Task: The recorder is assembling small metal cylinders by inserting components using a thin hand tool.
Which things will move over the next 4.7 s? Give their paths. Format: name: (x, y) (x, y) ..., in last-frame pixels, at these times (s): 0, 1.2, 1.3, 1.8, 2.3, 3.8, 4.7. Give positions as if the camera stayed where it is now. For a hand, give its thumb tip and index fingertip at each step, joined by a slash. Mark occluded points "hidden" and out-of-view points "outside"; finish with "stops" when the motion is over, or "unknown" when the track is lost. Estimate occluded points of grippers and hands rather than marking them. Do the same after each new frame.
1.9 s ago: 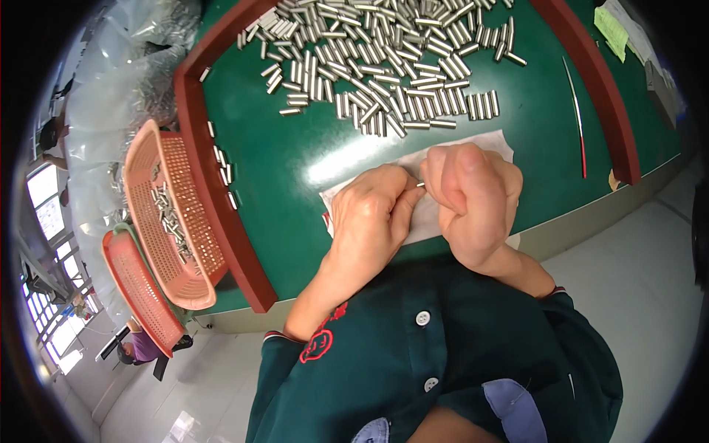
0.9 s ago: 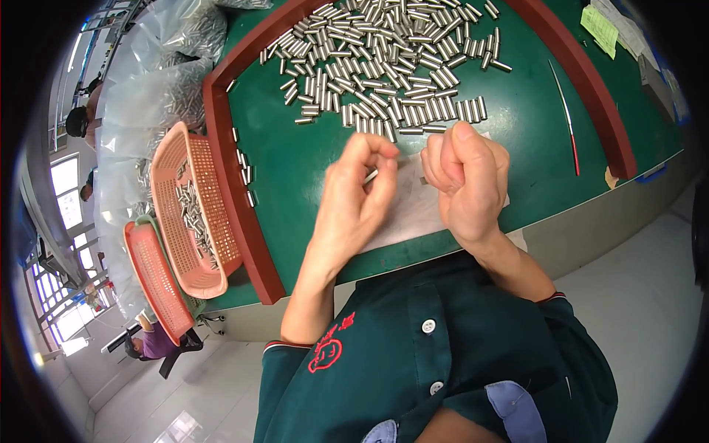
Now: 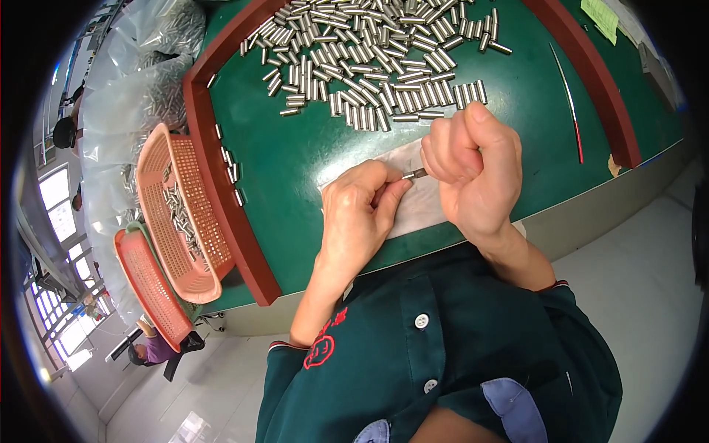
small silver metal cylinder: (407, 177) (407, 182) (406, 181) (344, 180) hidden hidden hidden
small silver metal cylinder: (405, 119) (405, 119) (405, 119) (405, 119) (409, 117) (407, 173) (409, 177)
left hand: (399, 184)/(389, 187) (400, 190)/(392, 191) (400, 188)/(392, 191) (337, 163)/(344, 155) (399, 128)/(397, 119) (398, 181)/(395, 178) (399, 185)/(393, 187)
right hand: (476, 106)/(474, 169) (436, 128)/(450, 193) (433, 132)/(447, 196) (463, 115)/(464, 175) (470, 117)/(466, 176) (471, 95)/(471, 159) (440, 112)/(450, 183)

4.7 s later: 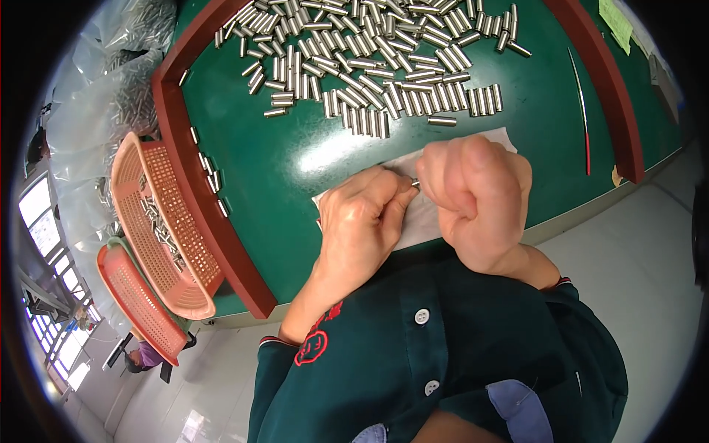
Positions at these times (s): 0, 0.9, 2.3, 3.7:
small silver metal cylinder: (414, 184) (340, 162) hidden hidden
small silver metal cylinder: (384, 125) (384, 125) (413, 185) (414, 180)
left hand: (402, 191)/(397, 194) (370, 134)/(371, 144) (400, 188)/(393, 191) (405, 183)/(398, 185)
right hand: (475, 133)/(473, 208) (478, 124)/(475, 187) unknown

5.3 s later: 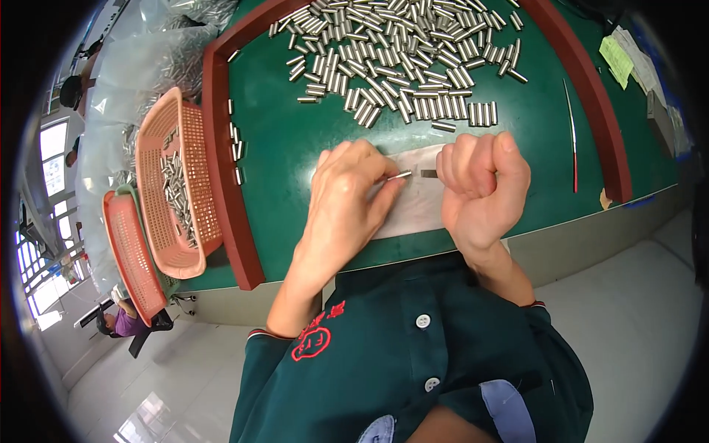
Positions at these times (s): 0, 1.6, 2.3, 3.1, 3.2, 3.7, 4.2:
thin flat metal hand tool: (430, 174) (422, 176) (415, 172) (425, 180) stops
small silver metal cylinder: (400, 175) (410, 182) (410, 182) (380, 178) (353, 164) hidden hidden
small silver metal cylinder: (372, 117) (372, 117) (372, 117) (372, 117) (372, 117) (374, 124) (405, 178)
left hand: (392, 182)/(386, 178) (401, 191)/(394, 188) (400, 193)/(394, 192) (372, 187)/(368, 169) (343, 152)/(355, 151) (381, 129)/(368, 122) (392, 193)/(385, 180)
right hand: (496, 134)/(482, 187) (489, 121)/(481, 181) (473, 123)/(469, 188) (476, 127)/(468, 183) (475, 129)/(470, 183) (474, 129)/(469, 186) (480, 125)/(472, 185)

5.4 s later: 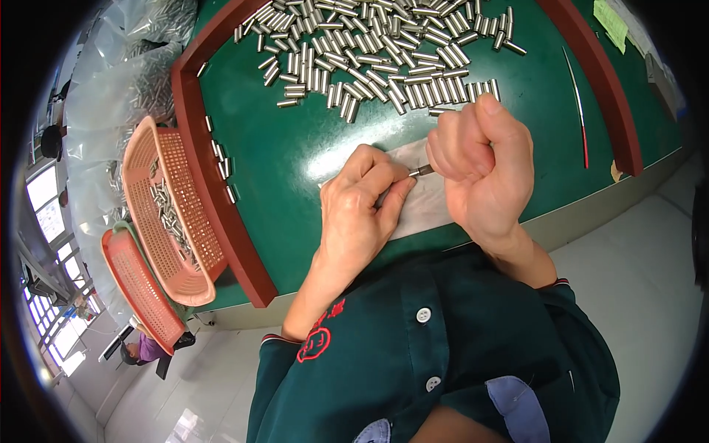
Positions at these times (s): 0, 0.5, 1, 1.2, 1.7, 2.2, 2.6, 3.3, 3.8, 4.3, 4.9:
thin flat metal hand tool: (427, 169) (418, 164) (412, 164) (439, 165) (450, 175) (445, 170) (442, 171) (428, 162) (441, 162) (464, 164) (469, 174)
small silver metal cylinder: (413, 174) (414, 174) (415, 174) (387, 177) hidden hidden hidden hidden hidden hidden hidden
small silver metal cylinder: (352, 111) (352, 111) (352, 111) (352, 111) (352, 110) (419, 175) (419, 177) (419, 178) (420, 177) (360, 183) hidden
left hand: (405, 183)/(398, 178) (406, 183)/(400, 180) (404, 184)/(399, 180) (382, 186)/(374, 175) (352, 120)/(339, 121) (409, 184)/(400, 183) (407, 185)/(401, 185) (408, 189)/(402, 191) (410, 190)/(404, 190) (346, 183)/(357, 163) (361, 123)/(353, 115)
right hand: (489, 97)/(486, 167) (477, 105)/(480, 178) (454, 124)/(459, 183) (525, 123)/(511, 186) (531, 111)/(522, 178) (500, 98)/(502, 164) (495, 94)/(499, 163) (478, 111)/(485, 186) (517, 120)/(509, 189) (549, 109)/(537, 175) (550, 113)/(539, 178)

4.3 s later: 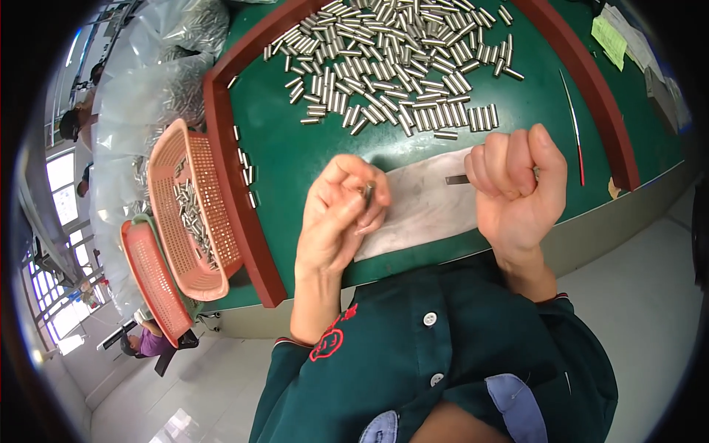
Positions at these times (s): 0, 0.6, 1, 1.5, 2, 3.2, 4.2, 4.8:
thin flat metal hand tool: (458, 179) (462, 187) (454, 185) (445, 178) (435, 178) hidden (495, 176) (457, 187)
small silver metal cylinder: (359, 126) (360, 131) (425, 174) (416, 187) (422, 188) (424, 193) hidden hidden
small silver metal cylinder: (445, 135) (445, 135) (445, 135) (445, 135) (445, 135) (445, 135) (452, 139) (413, 197)
left hand: (355, 193)/(366, 176) (374, 143)/(366, 135) (405, 196)/(391, 188) (410, 194)/(404, 188) (413, 195)/(407, 193) (415, 198)/(409, 197) (441, 144)/(444, 136) (413, 207)/(396, 201)
right hand: (533, 128)/(524, 188) (535, 132)/(526, 192) (519, 127)/(514, 188) (511, 117)/(506, 177) (490, 113)/(491, 175) (448, 143)/(461, 201) (580, 134)/(563, 191) (528, 127)/(517, 189)

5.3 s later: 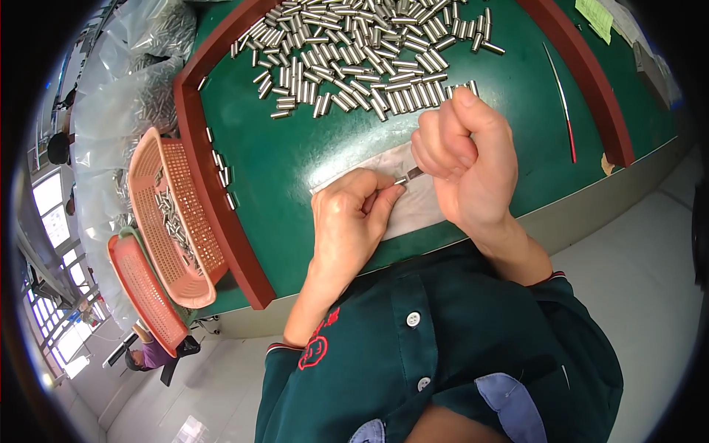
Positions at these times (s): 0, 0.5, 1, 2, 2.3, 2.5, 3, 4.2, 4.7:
thin flat metal hand tool: (415, 173) (409, 174) hidden hidden hidden hidden hidden hidden (398, 167)
small silver metal cylinder: (280, 114) (280, 114) (280, 114) (280, 114) (280, 114) (280, 114) (286, 122) (401, 179) (404, 182)
left hand: (393, 190)/(384, 189) (392, 191)/(384, 192) (393, 192)/(385, 193) (382, 193)/(374, 195) (156, 244)/(156, 242) (154, 240)/(148, 235) (279, 131)/(269, 125) (390, 189)/(384, 183) (395, 193)/(387, 189)

